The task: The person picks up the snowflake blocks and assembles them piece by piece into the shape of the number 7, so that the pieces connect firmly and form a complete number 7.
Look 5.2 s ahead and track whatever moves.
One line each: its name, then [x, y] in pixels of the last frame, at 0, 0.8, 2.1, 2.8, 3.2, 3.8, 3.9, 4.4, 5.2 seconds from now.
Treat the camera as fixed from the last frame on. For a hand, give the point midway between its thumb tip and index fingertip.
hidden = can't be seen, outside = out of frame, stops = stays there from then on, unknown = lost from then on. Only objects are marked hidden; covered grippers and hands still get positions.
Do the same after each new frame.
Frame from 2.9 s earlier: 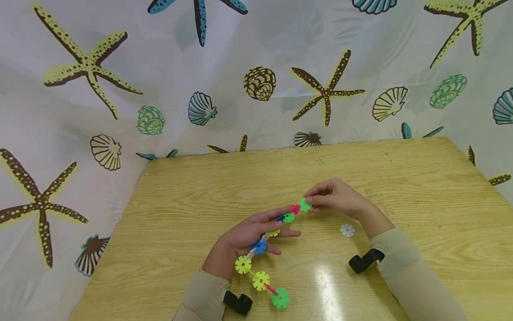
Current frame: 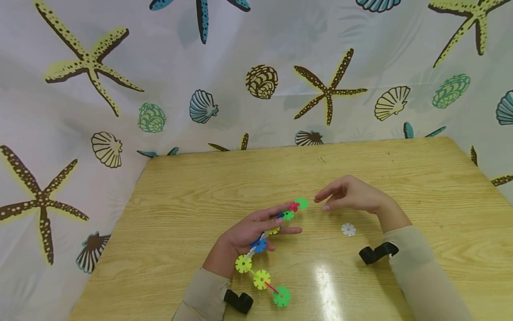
white snowflake block: [348, 229] [348, 229] [347, 225] [339, 213] [337, 213] [330, 211] [329, 212] [322, 206] [316, 202]
right hand: [300, 200] [318, 216] [325, 217] [320, 206] [318, 205] [311, 202] [310, 202] [305, 198] [299, 195]

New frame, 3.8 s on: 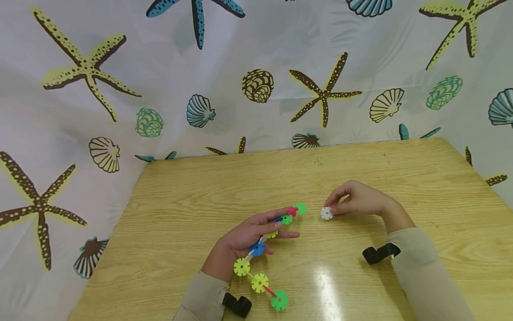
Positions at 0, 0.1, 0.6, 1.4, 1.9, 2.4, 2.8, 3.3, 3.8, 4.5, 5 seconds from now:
multicolored snowflake block chain: [258, 249] [258, 249] [258, 249] [258, 249] [258, 249] [258, 250] [256, 251] [255, 251] [261, 243] [263, 235] [263, 232]
green snowflake block: [301, 210] [300, 210] [300, 208] [301, 208] [301, 208] [303, 211] [304, 213] [304, 214] [309, 209] [312, 204] [318, 208]
white snowflake block: [327, 213] [326, 213] [319, 207] [313, 204] [312, 203] [311, 205] [311, 207] [310, 207] [315, 205] [320, 200] [327, 205]
right hand: [308, 204] [308, 204] [302, 200] [296, 197] [295, 196] [293, 200] [293, 202] [292, 203] [296, 200] [301, 197] [307, 200]

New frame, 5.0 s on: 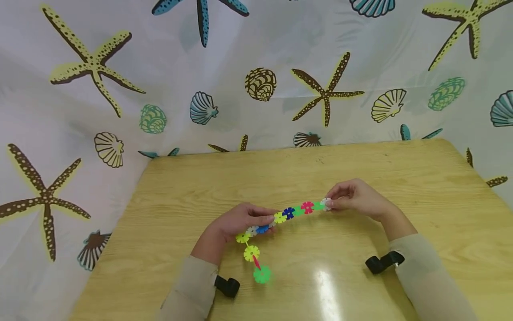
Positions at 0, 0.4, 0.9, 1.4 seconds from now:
multicolored snowflake block chain: [263, 229] [273, 200] [305, 196] [318, 203]
green snowflake block: [318, 206] [331, 204] [332, 221] [328, 237]
white snowflake block: [327, 203] [340, 205] [339, 228] [333, 241]
left hand: [261, 210] [270, 192] [287, 186] [301, 193]
right hand: [307, 198] [318, 198] [318, 218] [314, 235]

